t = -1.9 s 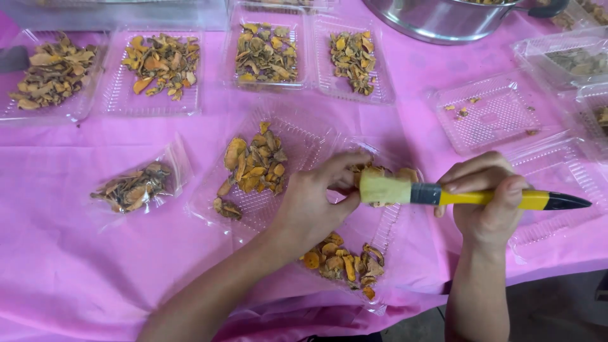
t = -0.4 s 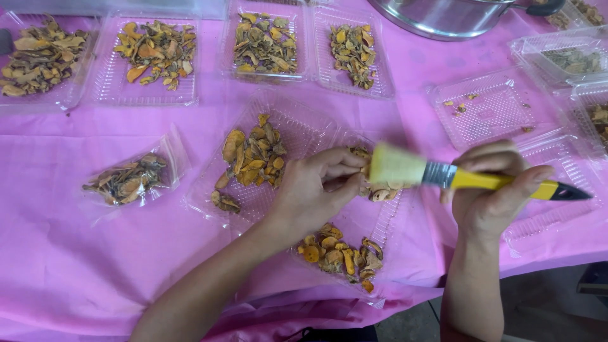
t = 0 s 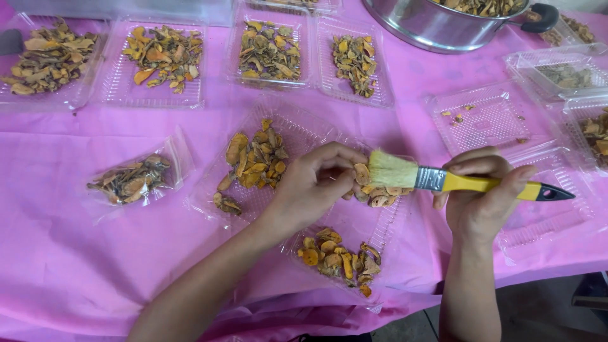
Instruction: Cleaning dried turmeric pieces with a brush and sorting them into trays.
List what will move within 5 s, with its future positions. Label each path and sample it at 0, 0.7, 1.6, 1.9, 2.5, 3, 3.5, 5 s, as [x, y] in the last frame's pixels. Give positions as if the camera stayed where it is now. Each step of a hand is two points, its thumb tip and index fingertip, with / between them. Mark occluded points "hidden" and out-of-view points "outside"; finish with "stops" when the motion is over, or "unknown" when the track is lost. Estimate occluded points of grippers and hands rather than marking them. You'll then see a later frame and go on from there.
yellow-handled paintbrush: [461, 182] [467, 176] [481, 187] [476, 192] [477, 191] [477, 190] [475, 190] [459, 191]
dried turmeric slice: hidden hidden hidden hidden hidden [336, 256] [360, 171] [364, 168]
left hand: [353, 178]/[366, 165] [364, 184]/[372, 162] [358, 229]/[360, 222] [330, 276]/[333, 249] [334, 258]/[345, 259] [327, 264]/[335, 262] [357, 178]/[356, 169] [358, 173]/[357, 159]
right hand: [526, 170]/[455, 179] [531, 172]/[468, 171] [554, 172]/[475, 187] [553, 176]/[475, 192] [555, 176]/[475, 191] [558, 176]/[476, 188] [553, 181]/[480, 188] [517, 170]/[451, 187]

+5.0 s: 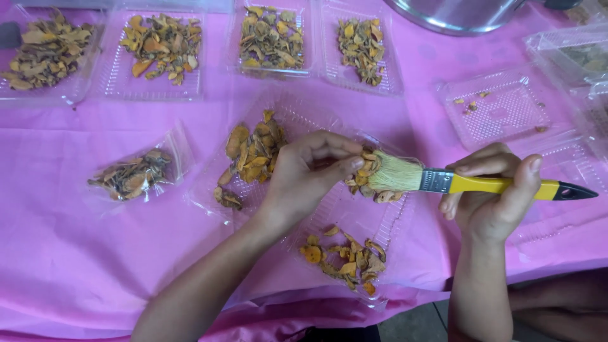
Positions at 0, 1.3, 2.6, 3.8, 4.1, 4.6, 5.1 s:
yellow-handled paintbrush: [469, 183] [489, 171] [476, 185] [459, 185] [489, 159] [468, 158] [472, 161]
left hand: [362, 165]/[361, 151] [350, 283]/[379, 268] [365, 169]/[364, 167] [368, 170]/[366, 160] [358, 167]/[357, 161] [374, 150]/[378, 149] [314, 241]/[336, 238]
right hand: [534, 161]/[461, 179] [561, 154]/[488, 164] [534, 168]/[471, 180] [492, 162]/[449, 175] [535, 147]/[483, 152] [517, 148]/[464, 145] [517, 155]/[472, 153]

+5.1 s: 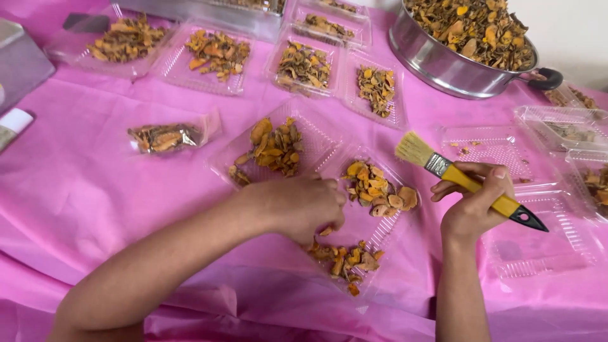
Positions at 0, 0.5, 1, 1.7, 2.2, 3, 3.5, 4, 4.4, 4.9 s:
yellow-handled paintbrush: [462, 178] [473, 179] [461, 183] [457, 192] [442, 188] [465, 175] [464, 178] [458, 181] [458, 188] [445, 176]
open clear clamshell tray with turmeric: [314, 184] [315, 173] stops
dried turmeric slice: hidden hidden [340, 213] [364, 182] [362, 159] hidden hidden hidden hidden hidden
left hand: [309, 230]/[330, 233] [325, 213]/[334, 208] [326, 211]/[342, 219] [367, 191]/[371, 180] [362, 160]/[364, 156] [367, 149]/[370, 158] [362, 225]/[373, 234] [372, 216]/[395, 205] [350, 172]/[363, 167] [355, 163]/[365, 152]
right hand: [500, 172]/[463, 172] [511, 175]/[472, 171] [500, 179]/[461, 177] [502, 168]/[449, 185] [484, 167]/[433, 181] [511, 170]/[464, 168] [511, 172]/[462, 171] [508, 172]/[454, 175] [504, 170]/[454, 179] [468, 164]/[438, 166]

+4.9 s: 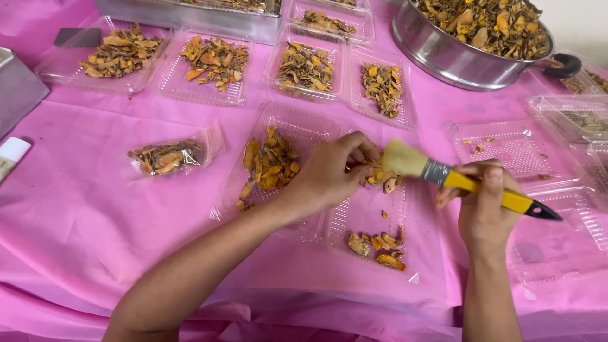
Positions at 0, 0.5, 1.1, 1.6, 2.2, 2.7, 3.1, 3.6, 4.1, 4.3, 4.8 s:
yellow-handled paintbrush: [464, 181] [480, 172] [480, 176] [479, 188] [460, 193] [481, 186] [472, 187] [479, 179] [473, 179] stops
pale dried turmeric piece: [358, 244] [358, 244] [361, 249] [388, 190] [378, 169] [387, 165] [384, 166] [369, 150] [371, 138] hidden hidden
left hand: [367, 172]/[378, 161] [360, 147]/[369, 132] [350, 246]/[366, 253] [386, 190]/[384, 187] [376, 173]/[386, 158] [378, 168]/[384, 157] [383, 168]/[385, 157] [369, 151]/[360, 147] [367, 132]/[366, 134] [370, 148]/[372, 148] [387, 269]/[408, 266]
right hand: [489, 169]/[455, 171] [513, 165]/[478, 163] [518, 171]/[481, 169] [532, 176]/[473, 181] [480, 172]/[448, 184] [515, 168]/[474, 177] [502, 176]/[466, 177] [511, 165]/[479, 172] [506, 161]/[462, 167] stops

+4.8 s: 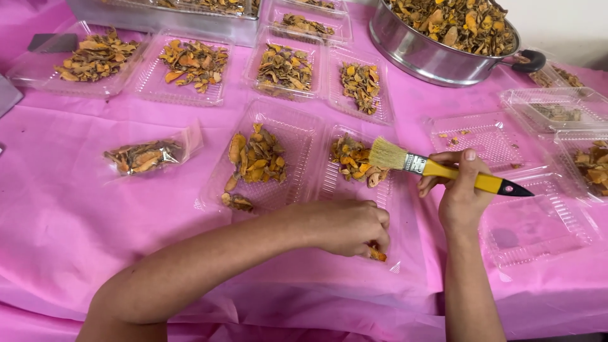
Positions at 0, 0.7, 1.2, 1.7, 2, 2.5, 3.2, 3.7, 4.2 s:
yellow-handled paintbrush: [442, 170] [442, 172] [446, 179] [449, 173] [472, 156] [472, 156] [468, 160] [464, 163] [455, 169]
long orange turmeric slice: [375, 253] [363, 205] [354, 167] [361, 158] [386, 148] hidden hidden hidden hidden
small dried turmeric piece: hidden hidden hidden hidden [363, 227] [364, 223] hidden hidden [376, 142]
left hand: [365, 259]/[385, 255] [364, 236]/[367, 243] [347, 179]/[349, 169] [360, 170]/[356, 160] [385, 154]/[384, 148] [360, 238]/[372, 232] [348, 218]/[355, 218] [353, 203]/[357, 203] [376, 152]/[377, 143]
right hand: [468, 152]/[430, 158] [474, 152]/[432, 157] [475, 154]/[436, 172] [477, 151]/[434, 169] [503, 145]/[469, 147] [507, 145]/[466, 146] [505, 145]/[463, 148] [504, 147]/[459, 150] [481, 149]/[444, 158]

